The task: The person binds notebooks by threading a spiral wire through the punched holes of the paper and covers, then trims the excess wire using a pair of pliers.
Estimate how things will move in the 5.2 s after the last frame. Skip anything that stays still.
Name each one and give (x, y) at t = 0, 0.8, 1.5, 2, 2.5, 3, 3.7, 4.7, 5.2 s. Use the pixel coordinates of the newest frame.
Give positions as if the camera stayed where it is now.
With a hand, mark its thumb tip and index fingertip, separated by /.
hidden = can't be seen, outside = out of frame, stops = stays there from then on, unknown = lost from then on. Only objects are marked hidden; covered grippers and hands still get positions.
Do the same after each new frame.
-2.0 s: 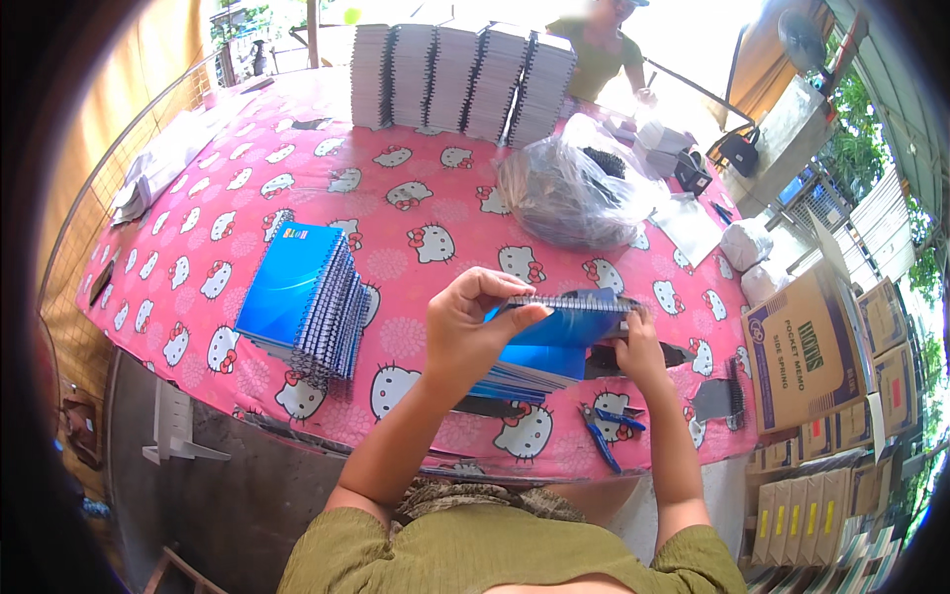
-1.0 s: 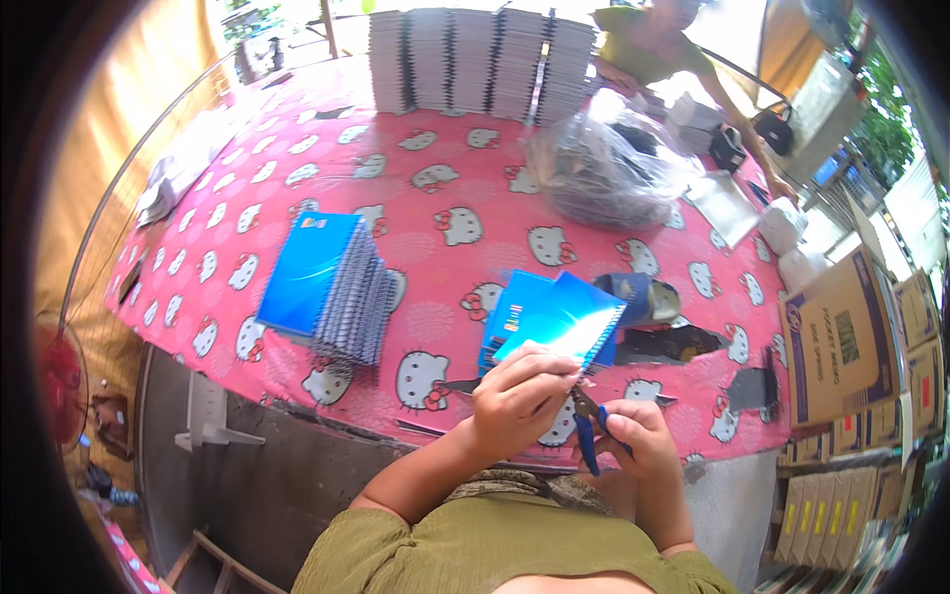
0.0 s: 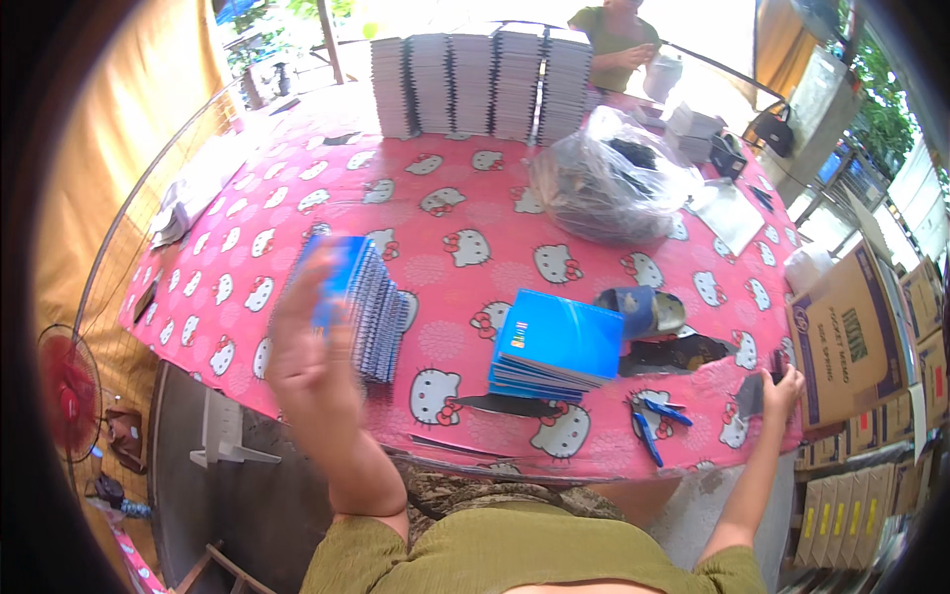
blue slide sandal: (641, 312) (641, 312) (641, 312) (641, 312) (641, 312) (641, 312) (641, 292) (614, 294) (603, 286)
blue notebook: (561, 334) (588, 338) (589, 329) (567, 321) (570, 324) (575, 323) (582, 328) (573, 336) (576, 350)
black spiral wire: (778, 365) (660, 339) (645, 340) (628, 345) (617, 343) (652, 359) (652, 357) (614, 341) (596, 340)
left hand: (351, 306)/(336, 261) (599, 336)/(600, 322) (609, 338)/(605, 317) (584, 342)/(580, 324) (576, 341)/(581, 323) (583, 340)/(584, 325) (588, 346)/(581, 326) (557, 327)/(544, 293) (533, 324)/(531, 291)
right hand: (763, 372)/(786, 365) (694, 350)/(698, 329) (637, 350)/(638, 332) (616, 347)/(630, 331) (611, 348)/(624, 330) (617, 340)/(627, 330) (653, 323)/(660, 299) (624, 307)/(629, 281) (609, 311)/(614, 281)

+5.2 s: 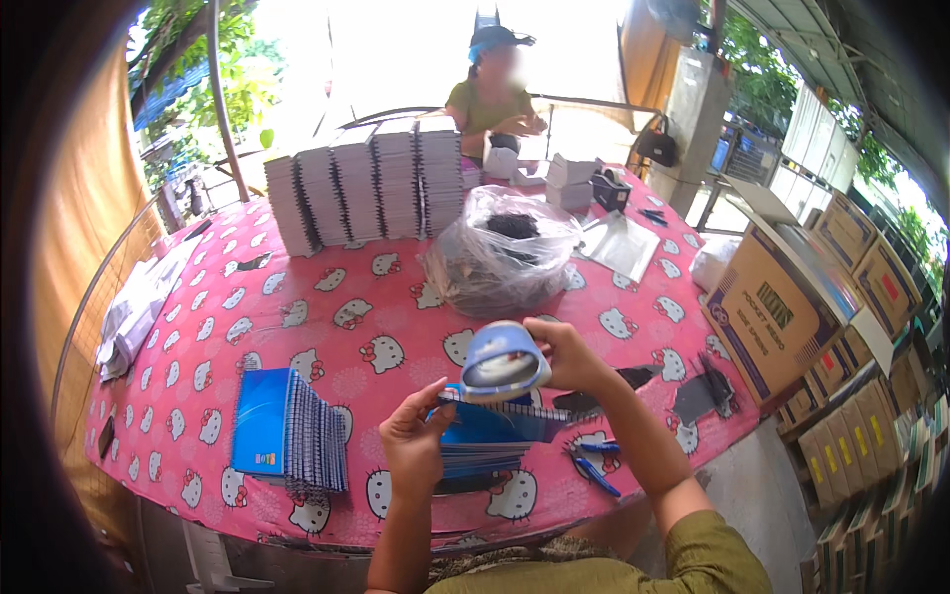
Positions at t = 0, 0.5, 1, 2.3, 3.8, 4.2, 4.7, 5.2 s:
blue slide sandal: (502, 361) (527, 339) (549, 360) stops
blue notebook: (499, 422) (500, 410) (472, 384) (246, 505) (257, 416) stops
black spiral wire: (512, 408) (506, 396) (493, 385) (243, 498) (282, 418) stops
black spiral wire: hidden hidden hidden hidden hidden (555, 387) (546, 402) (539, 399)
left hand: (452, 410)/(441, 381) (456, 415)/(448, 395) (488, 433)/(471, 432) (164, 442)/(175, 411) (499, 381)/(497, 364) (501, 395)/(505, 382) (512, 407)/(504, 396) (510, 406)/(504, 383)
right hand: (515, 380)/(513, 353) (550, 364)/(553, 338) (583, 479)/(596, 445) (603, 457)/(612, 432) (675, 361)/(675, 349) (566, 411)/(558, 387) (545, 405)/(540, 398) (539, 405)/(540, 389)

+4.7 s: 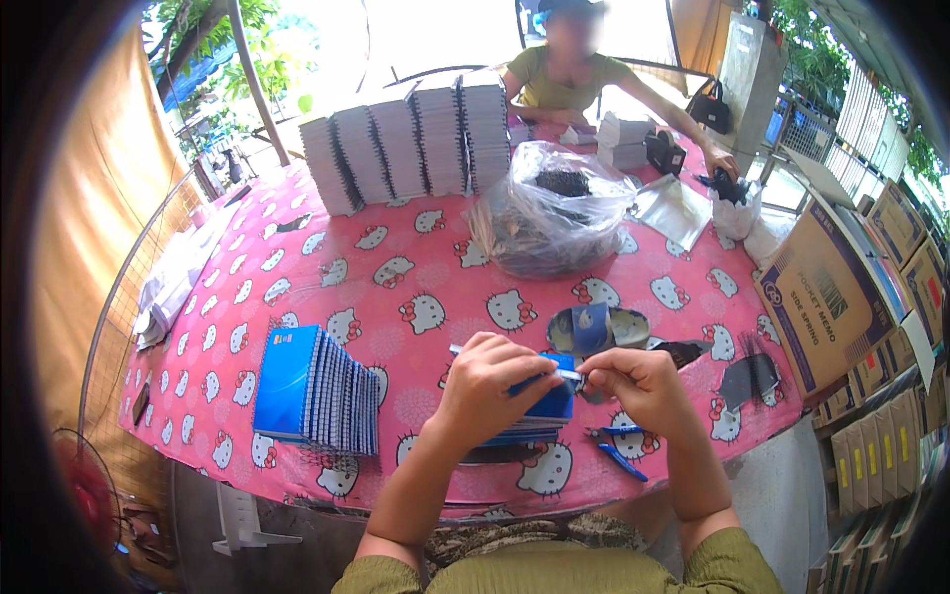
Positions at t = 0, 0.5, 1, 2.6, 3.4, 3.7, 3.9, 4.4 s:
blue-handled pliers: (613, 445) (613, 445) (613, 445) (613, 445) (613, 445) (617, 443) (609, 452) (583, 457)
blue notebook: (534, 377) (540, 377) (536, 370) (552, 368) (552, 368) (536, 378) stops
black spiral wire: (591, 376) (585, 371) (574, 366) (564, 354) (563, 348) (575, 379) (569, 386) (568, 389)
left hand: (555, 378)/(547, 367) (553, 377)/(549, 352) (557, 374)/(547, 349) (533, 358)/(504, 325) (528, 374)/(507, 352) (560, 432)/(556, 423) (558, 430)/(545, 422) (547, 435)/(545, 432)
right hand: (589, 379)/(585, 370) (583, 379)/(586, 361) (571, 372)/(581, 360) (591, 322)/(590, 297) (619, 386)/(634, 336) (622, 461)/(633, 427) (608, 469)/(617, 429) (588, 478)/(595, 440)

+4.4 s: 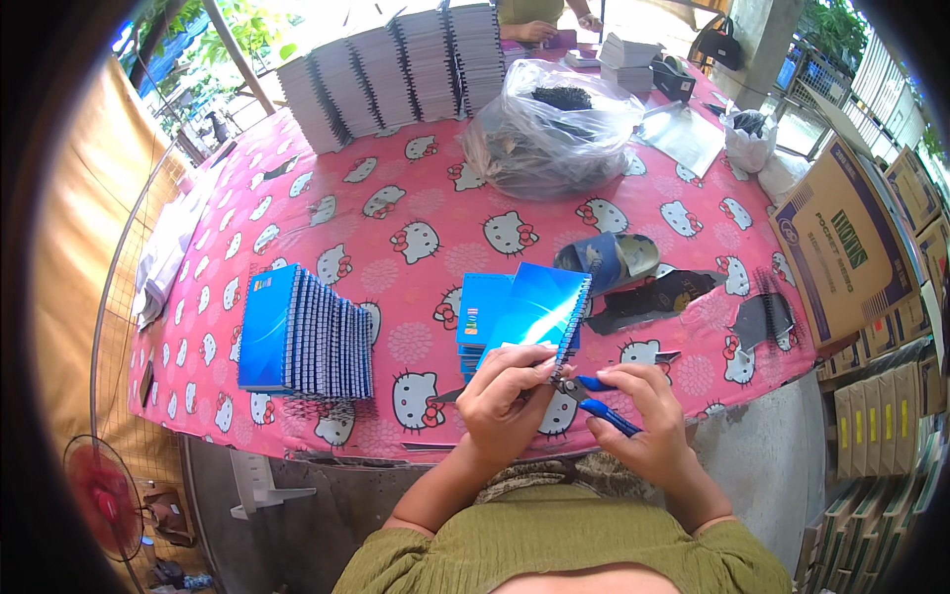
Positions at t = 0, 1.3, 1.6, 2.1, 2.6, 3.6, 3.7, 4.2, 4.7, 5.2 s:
blue-handled pliers: (591, 398) (652, 383) stops
blue notebook: (537, 315) (262, 329) stops
blue notebook: (484, 307) (529, 313) (533, 310) (514, 302) (522, 303) (532, 297) (534, 296) (523, 302) (512, 307) (532, 307)
black spiral wire: (573, 319) (286, 325) stops
black spiral wire: hidden hidden hidden hidden (761, 291) (618, 302) (615, 296) (614, 314) (616, 318) (624, 315)
left hand: (551, 371)/(548, 368) (235, 447)/(194, 440) (451, 317)/(409, 275) (506, 322)/(499, 267) (546, 309)/(551, 296) (569, 310)/(556, 288) (565, 310)/(554, 286) (555, 325)/(544, 304) (558, 325)/(544, 299) (569, 320)/(548, 295)
right hand: (596, 421)/(604, 377) (575, 303)/(593, 287) (581, 297)/(597, 277) (547, 318)/(561, 302) (758, 302)/(771, 299) (623, 309)/(621, 288) (618, 310)/(612, 285) (613, 289)/(608, 271) (632, 277)/(631, 252) (631, 282)/(634, 252)

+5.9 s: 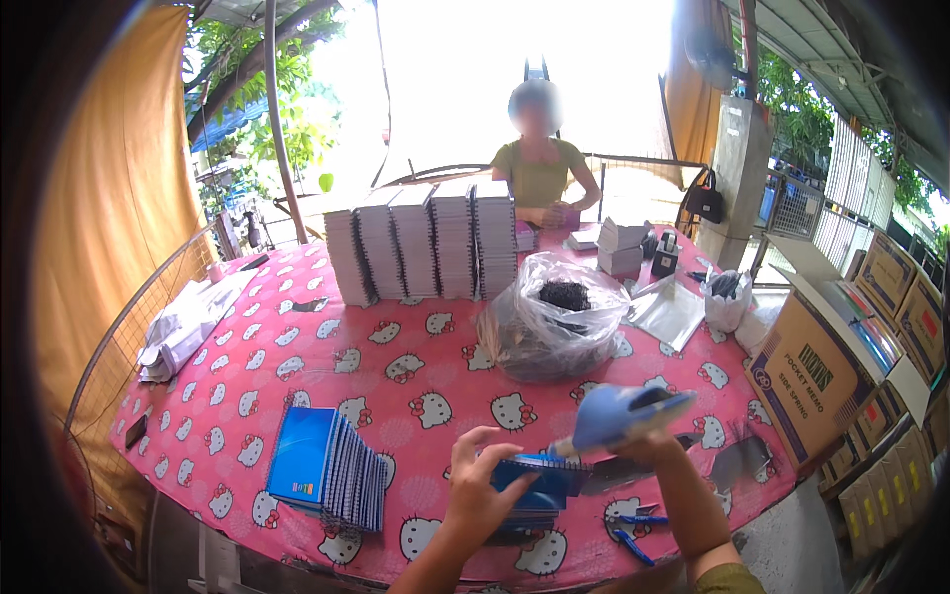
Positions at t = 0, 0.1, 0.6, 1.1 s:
blue slide sandal: (623, 417) (549, 433) (540, 436) (553, 418)
black spiral wire: (558, 468) (538, 471) (533, 479) (534, 471)
left hand: (528, 473)/(514, 444) (513, 478)/(495, 455) (489, 480)/(477, 460) (481, 480)/(476, 463)
right hand: (590, 446)/(590, 422) (566, 445)/(567, 419) (555, 451)/(556, 425) (579, 430)/(579, 407)

